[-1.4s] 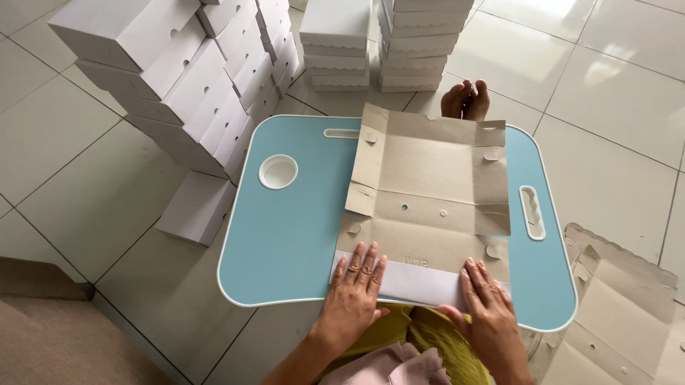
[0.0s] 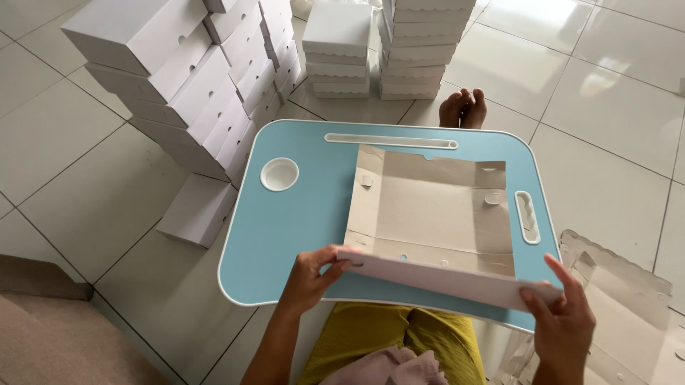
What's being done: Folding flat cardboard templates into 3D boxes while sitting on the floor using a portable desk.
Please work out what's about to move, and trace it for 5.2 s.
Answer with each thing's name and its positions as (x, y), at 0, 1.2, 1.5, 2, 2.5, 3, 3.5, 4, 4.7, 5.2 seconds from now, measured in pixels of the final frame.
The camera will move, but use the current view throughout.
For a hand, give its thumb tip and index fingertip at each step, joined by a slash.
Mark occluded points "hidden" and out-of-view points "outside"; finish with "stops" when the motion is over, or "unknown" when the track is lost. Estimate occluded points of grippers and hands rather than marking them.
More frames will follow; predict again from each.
white and tan cardboard box template: (430, 227) (420, 220) (419, 221) (418, 224) (418, 221) (417, 234) (416, 231) (419, 212) (413, 202) (417, 198)
left hand: (350, 266)/(353, 256) (414, 271)/(417, 241) (413, 274)/(416, 246) (414, 274)/(417, 245) (414, 273)/(419, 244) (413, 273)/(418, 242) (411, 228)/(407, 198) (404, 194)/(392, 168) (389, 180)/(382, 155) (381, 172)/(371, 149)
right hand: (523, 292)/(551, 261) (451, 252)/(448, 228) (431, 242)/(414, 219) (420, 181)/(424, 159) (424, 173)/(426, 158) (407, 204)/(420, 208) (411, 200)/(417, 203) (411, 182)/(406, 170) (439, 163)/(454, 147) (461, 158)/(486, 148)

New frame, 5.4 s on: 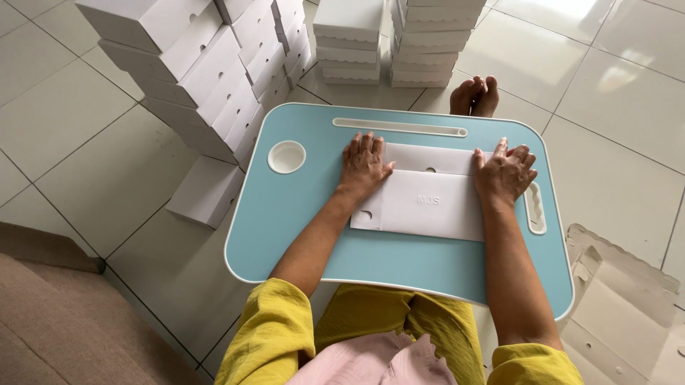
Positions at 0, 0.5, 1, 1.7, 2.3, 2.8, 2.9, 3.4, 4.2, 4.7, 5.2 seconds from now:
white and tan cardboard box template: (429, 191) (433, 192) (440, 184) (440, 181) (438, 183) stops
left hand: (394, 165)/(381, 140) (398, 154)/(386, 141) (394, 161)/(398, 143) (387, 155)/(392, 141) (386, 165)/(386, 147) (410, 183)/(411, 160) (414, 187)/(410, 161) (415, 190)/(411, 161) (416, 188)/(420, 165) (416, 188)/(420, 165) (396, 187)/(400, 166)
right hand: (478, 150)/(504, 142) (488, 140)/(513, 144) (507, 135)/(528, 145) (507, 152)/(521, 157) (490, 156)/(515, 150) (490, 160)/(515, 147) (490, 159)/(513, 144) (422, 182)/(421, 160) (459, 162)/(468, 146) (448, 162)/(464, 147) (484, 163)/(501, 150)

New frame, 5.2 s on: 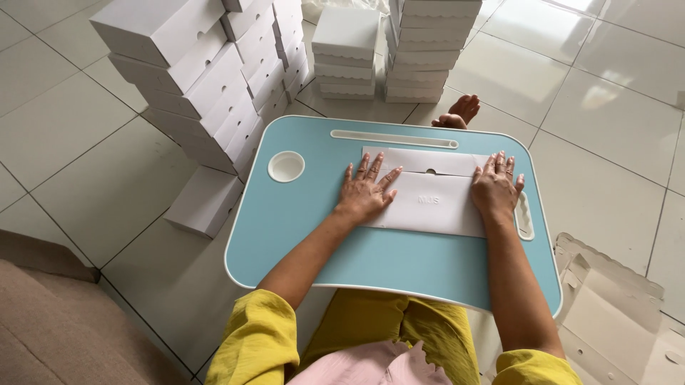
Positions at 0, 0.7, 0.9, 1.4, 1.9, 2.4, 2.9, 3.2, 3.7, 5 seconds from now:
white and tan cardboard box template: (433, 191) (414, 172) (415, 170) (434, 189) (433, 198) (433, 201) (426, 201) (426, 220) (429, 215) (429, 214)
left hand: (393, 190)/(397, 170) (383, 176)/(381, 148) (384, 174)/(381, 146) (404, 213)/(408, 171) (394, 227)/(405, 181) (388, 217)/(405, 169) (373, 226)/(377, 223) (370, 279)/(367, 269) (400, 283)/(399, 251) (353, 271)/(362, 258)
right hand: (477, 168)/(493, 156) (453, 161)/(449, 144) (469, 155)/(465, 145) (472, 186)/(475, 174) (469, 193)/(478, 178) (471, 195)/(485, 184) (501, 256)/(497, 247) (478, 307)/(477, 295) (403, 293)/(408, 261) (506, 297)/(530, 256)

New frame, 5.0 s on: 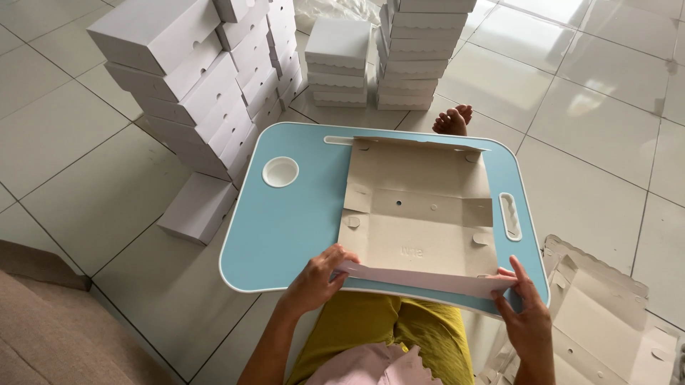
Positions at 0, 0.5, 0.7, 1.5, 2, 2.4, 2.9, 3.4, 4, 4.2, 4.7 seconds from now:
white and tan cardboard box template: (417, 219) (414, 225) (411, 223) (407, 219) (412, 220) (412, 222) (413, 221) (413, 222) (403, 222) stops
left hand: (345, 276)/(354, 262) (354, 288)/(356, 291) (358, 275)/(372, 266) (379, 288)/(380, 285) (371, 296)/(376, 293) (388, 295)/(388, 290) (420, 320)/(429, 286) (420, 343)/(444, 294) (407, 318)/(441, 294) (409, 318)/(440, 295) (408, 296)/(418, 268)
right hand: (493, 298)/(515, 258) (488, 304)/(485, 305) (486, 302)/(484, 294) (477, 287)/(494, 264) (431, 308)/(425, 290) (434, 316)/(420, 297) (433, 316)/(434, 303) (478, 296)/(476, 283) (469, 267)/(474, 242) (447, 265)/(442, 246) (438, 265)/(432, 255)

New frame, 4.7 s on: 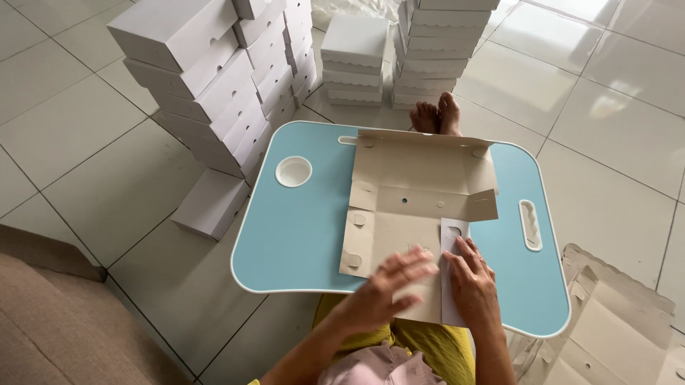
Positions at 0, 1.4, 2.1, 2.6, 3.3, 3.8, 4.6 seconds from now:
white and tan cardboard box template: (412, 222) (422, 222) (422, 224) (421, 223) (420, 224) (420, 226) (415, 238)
left hand: (422, 299)/(433, 271) (392, 265)/(396, 243) (397, 256)/(395, 241) (439, 285)/(443, 248) (436, 288)/(442, 255) (351, 229)/(346, 202) (393, 250)/(391, 224)
right hand: (451, 267)/(446, 257) (451, 267)/(445, 256) (449, 266)/(444, 257) (449, 269)/(443, 255) (443, 238)/(455, 204) (445, 245)/(439, 223) (437, 257)/(429, 235)

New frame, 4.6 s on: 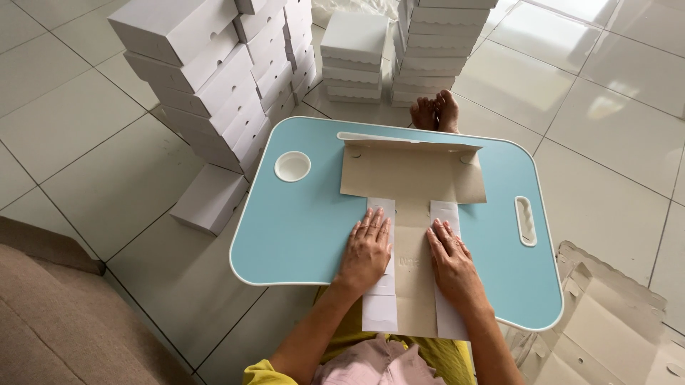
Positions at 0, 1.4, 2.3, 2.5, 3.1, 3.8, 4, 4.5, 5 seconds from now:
left hand: (391, 245)/(389, 219) (392, 244)/(388, 216) (392, 244)/(388, 216) (392, 243)/(389, 215) (354, 174)/(355, 165) (374, 155)/(366, 136) (383, 180)/(385, 161) (379, 174)/(379, 173) (373, 168)/(374, 168)
right hand: (434, 252)/(427, 230) (463, 235)/(463, 209) (437, 181)/(434, 173) (438, 184)/(432, 171) (435, 186)/(430, 169) (436, 184)/(431, 168) (436, 183)/(430, 168) (434, 182)/(429, 167) (432, 171)/(432, 170)

